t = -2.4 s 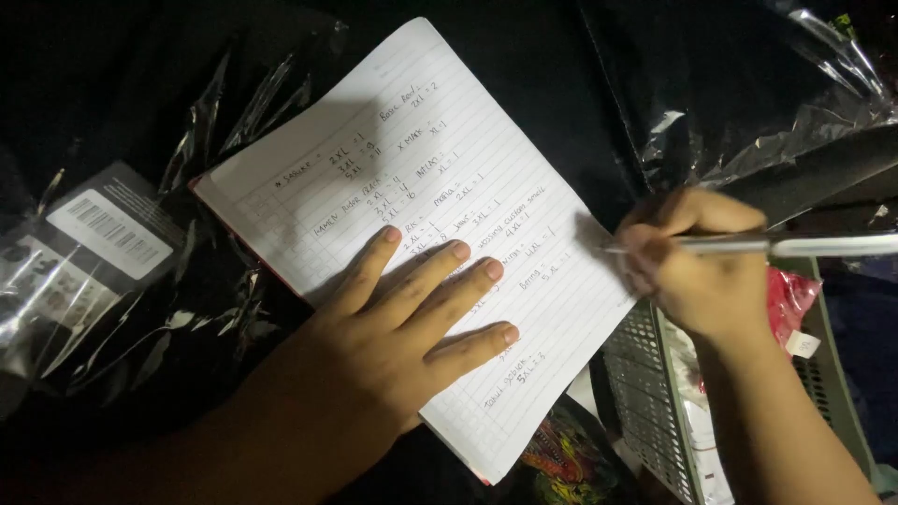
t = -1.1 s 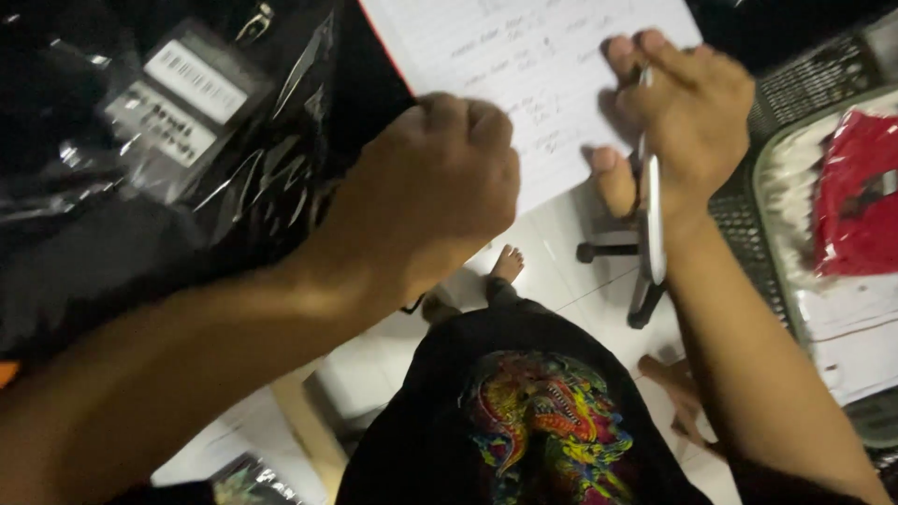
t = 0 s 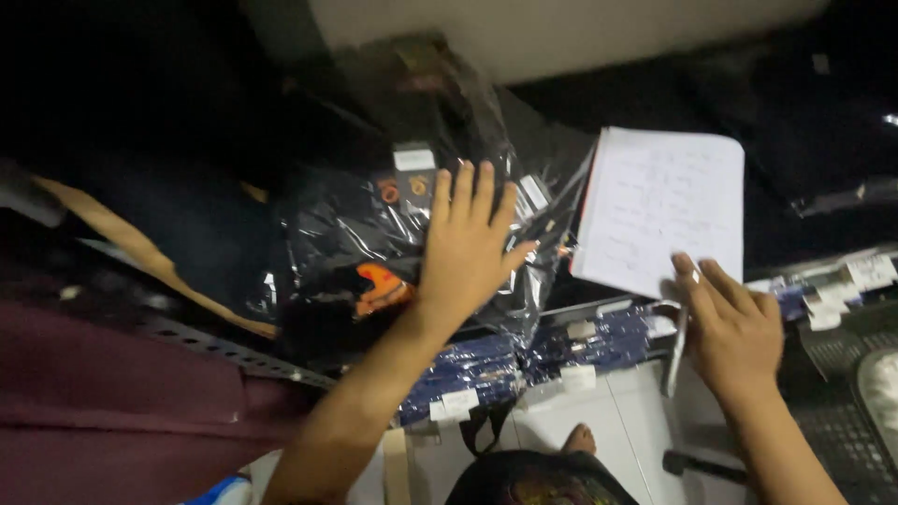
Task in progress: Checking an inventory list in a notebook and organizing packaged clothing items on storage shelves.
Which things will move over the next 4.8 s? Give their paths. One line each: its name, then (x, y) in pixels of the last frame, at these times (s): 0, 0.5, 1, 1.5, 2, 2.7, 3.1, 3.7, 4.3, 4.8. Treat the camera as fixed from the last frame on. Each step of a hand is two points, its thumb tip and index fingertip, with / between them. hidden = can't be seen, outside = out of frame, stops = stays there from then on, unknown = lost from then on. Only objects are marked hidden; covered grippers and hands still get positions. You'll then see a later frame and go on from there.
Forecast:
silver pen: (676, 348) (706, 351) (709, 349) (709, 351) (710, 351) (754, 343) (544, 222) (716, 397) (673, 461) (670, 474)
bagged black shirt with green cartoon print: (414, 161) (398, 185) (396, 185) (400, 186) (397, 190) (439, 239) (412, 258) (513, 335) (539, 308) (538, 312)
left hand: (538, 247)/(512, 184) (518, 303)/(503, 236) (511, 290)/(503, 241) (511, 289)/(499, 237) (531, 324)/(503, 236) (415, 343)/(377, 325) (379, 365)/(315, 363) (402, 364)/(380, 300) (434, 329)/(427, 271) (438, 332)/(428, 271)
right hand: (692, 293)/(678, 257) (706, 283)/(700, 280) (692, 301)/(701, 265) (694, 294)/(696, 304) (692, 293)/(701, 277) (703, 284)/(717, 257) (514, 200)/(542, 171) (629, 347)/(681, 332) (633, 399)/(671, 405) (633, 406)/(668, 413)

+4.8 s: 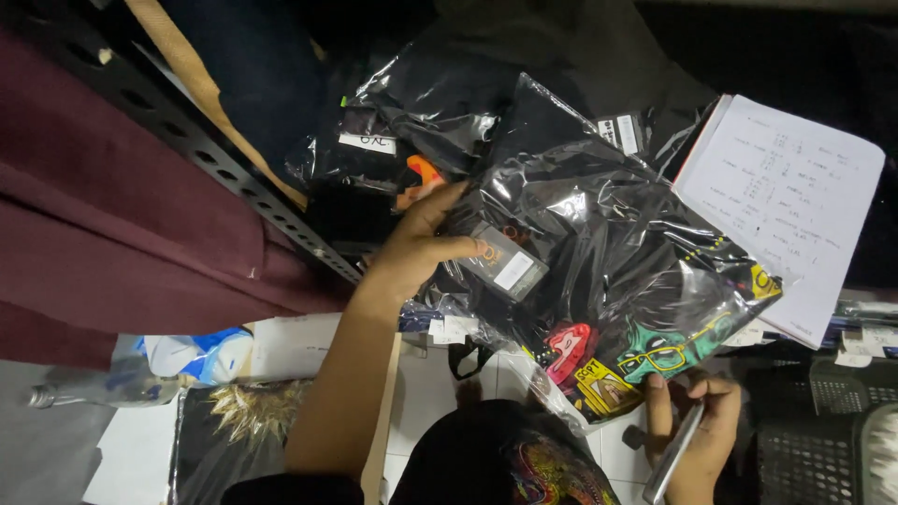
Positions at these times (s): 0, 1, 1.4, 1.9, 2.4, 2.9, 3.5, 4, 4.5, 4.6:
silver pen: (673, 452) (703, 441) (705, 445) (712, 452) (698, 444) (693, 433) stops
right hand: (658, 380)/(692, 397) (635, 401)/(649, 355) (620, 391)/(636, 364) (627, 397)/(638, 369) (597, 394)/(631, 357) (594, 388)/(611, 356) (590, 385)/(609, 349) stops

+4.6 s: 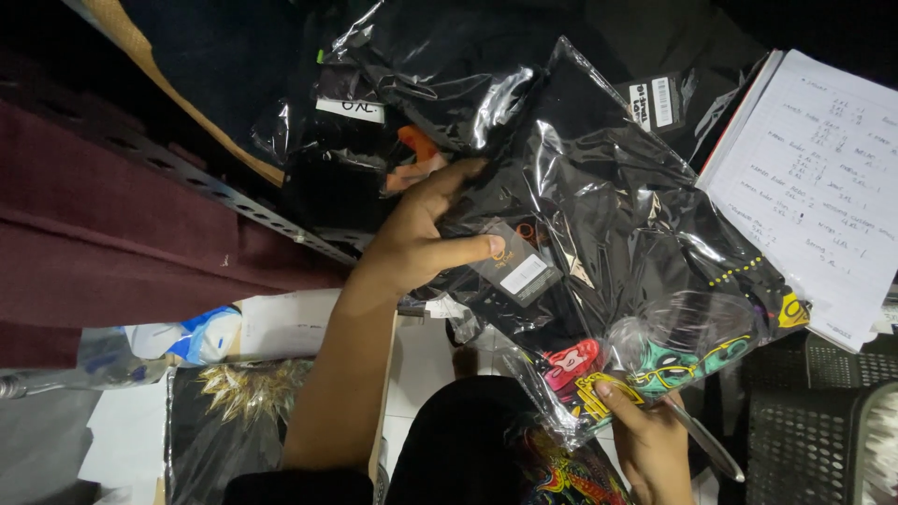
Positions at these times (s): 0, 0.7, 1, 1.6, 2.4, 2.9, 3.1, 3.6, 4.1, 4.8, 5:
silver pen: (704, 438) (786, 504) outside outside outside outside outside outside outside outside outside
bagged black shirt with green cartoon print: (610, 255) (685, 309) (789, 327) outside outside outside outside outside outside outside outside
left hand: (501, 241)/(509, 174) (578, 264)/(551, 155) (675, 264)/(644, 174) outside outside outside outside (897, 119)/outside outside outside outside
right hand: (599, 382)/(623, 342) (729, 430)/(731, 441) (882, 423)/(878, 435) outside outside outside outside outside outside outside outside

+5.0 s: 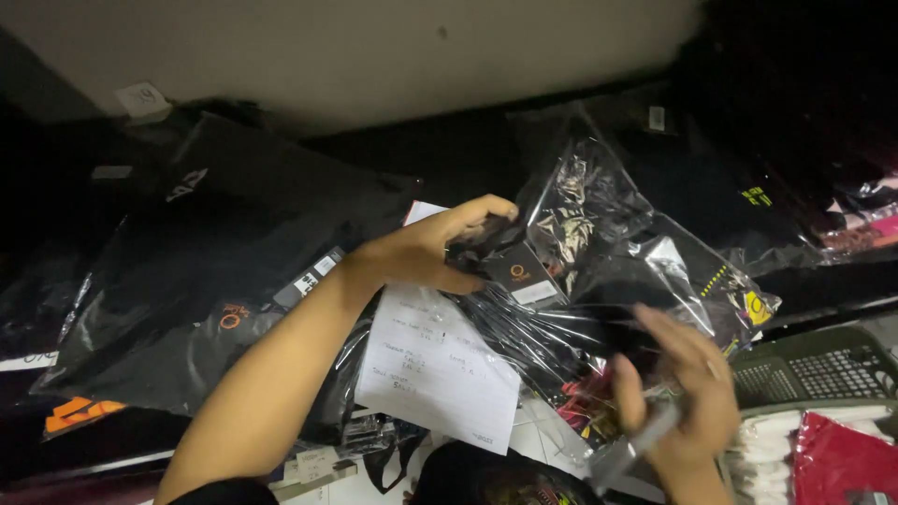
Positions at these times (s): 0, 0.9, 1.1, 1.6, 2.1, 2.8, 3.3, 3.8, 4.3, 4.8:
silver pen: (634, 443) (581, 345) (569, 340) (558, 342) (619, 371) (533, 269) (485, 214) (321, 202) (381, 199) (442, 196)
bagged black shirt with green cartoon print: (610, 288) (614, 276) (610, 273) (609, 274) (606, 289) (608, 312) (271, 253) (214, 323) (375, 269) (430, 247)
bagged black shirt with white logo: (217, 267) (217, 267) (217, 267) (217, 267) (217, 267) (217, 267) (217, 267) (113, 354) hidden hidden
left hand: (481, 288)/(524, 228) (507, 285)/(524, 220) (509, 287)/(526, 223) (513, 285)/(529, 218) (495, 261)/(509, 237) (485, 283)/(484, 223) (131, 371)/(121, 317) (188, 461)/(159, 424) (389, 385)/(395, 372) (148, 361)/(136, 351)
right hand: (623, 352)/(644, 320) (529, 301)/(591, 291) (523, 301)/(583, 288) (522, 300)/(576, 289) (577, 305)/(636, 297) (705, 407)/(717, 385) (424, 166)/(458, 148) (275, 218)/(338, 170) (386, 180)/(386, 120) (395, 180)/(391, 130)

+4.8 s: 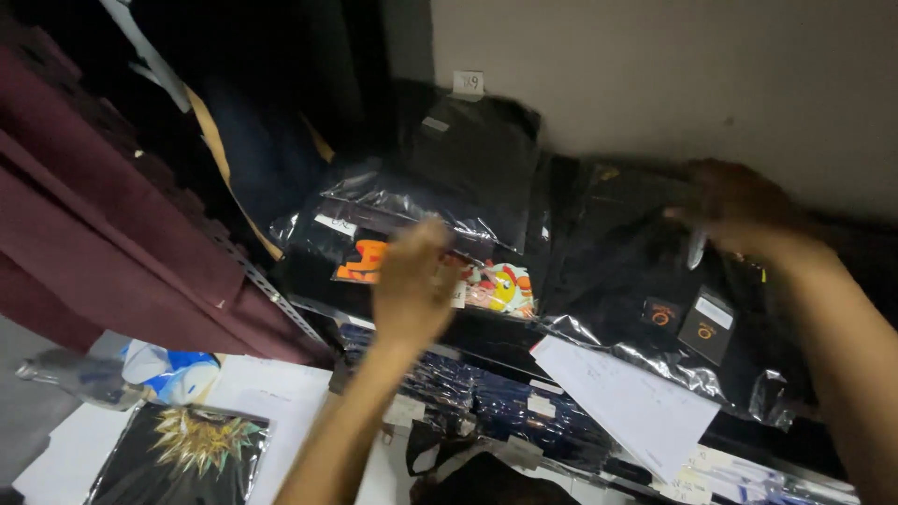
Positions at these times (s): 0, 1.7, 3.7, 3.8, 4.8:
silver pen: (697, 245) (693, 408) (664, 370) (661, 370) (635, 376)
bagged black shirt with paper label: (470, 161) (610, 268) (614, 248) (617, 249) (689, 272)
bagged dark purple shirt: hidden (416, 176) (409, 229) (405, 223) (523, 114)
left hand: (451, 259)/(451, 249) (401, 237)/(399, 217) (393, 316)/(387, 292) (386, 308)/(388, 290) (463, 69)/(449, 69)
right hand: (667, 216)/(676, 177) (653, 379)/(692, 280) (632, 335)/(691, 270) (623, 336)/(695, 270) (618, 332)/(680, 321)

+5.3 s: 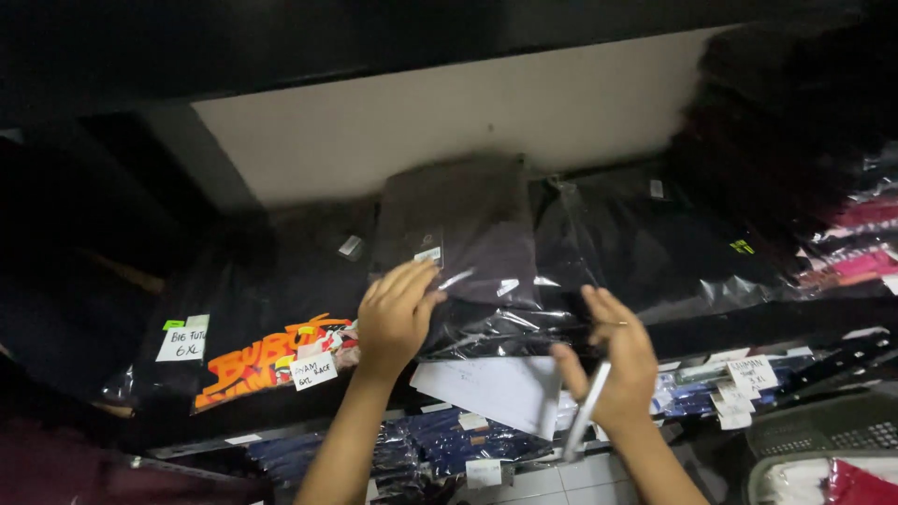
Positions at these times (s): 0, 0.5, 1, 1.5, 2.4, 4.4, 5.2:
silver pen: (586, 410) (585, 398) (605, 399) (532, 428) (540, 422) hidden hidden
bagged black shirt with paper label: (554, 288) (554, 288) (554, 288) (471, 297) (483, 295) (670, 419) (734, 395)
bagged dark purple shirt: (456, 231) (449, 242) (405, 196) (389, 250) (374, 260) (388, 282) (388, 282)
left hand: (441, 293)/(438, 270) (464, 359)/(424, 292) (328, 207)/(326, 198) (265, 276)/(265, 248) (270, 270)/(270, 256) (679, 337)/(687, 323) (684, 350)/(685, 334)
right hand: (558, 343)/(590, 348) (550, 350)/(584, 345) (581, 337)/(591, 350) (492, 390)/(531, 381) (542, 366)/(551, 376) outside (795, 500)/outside

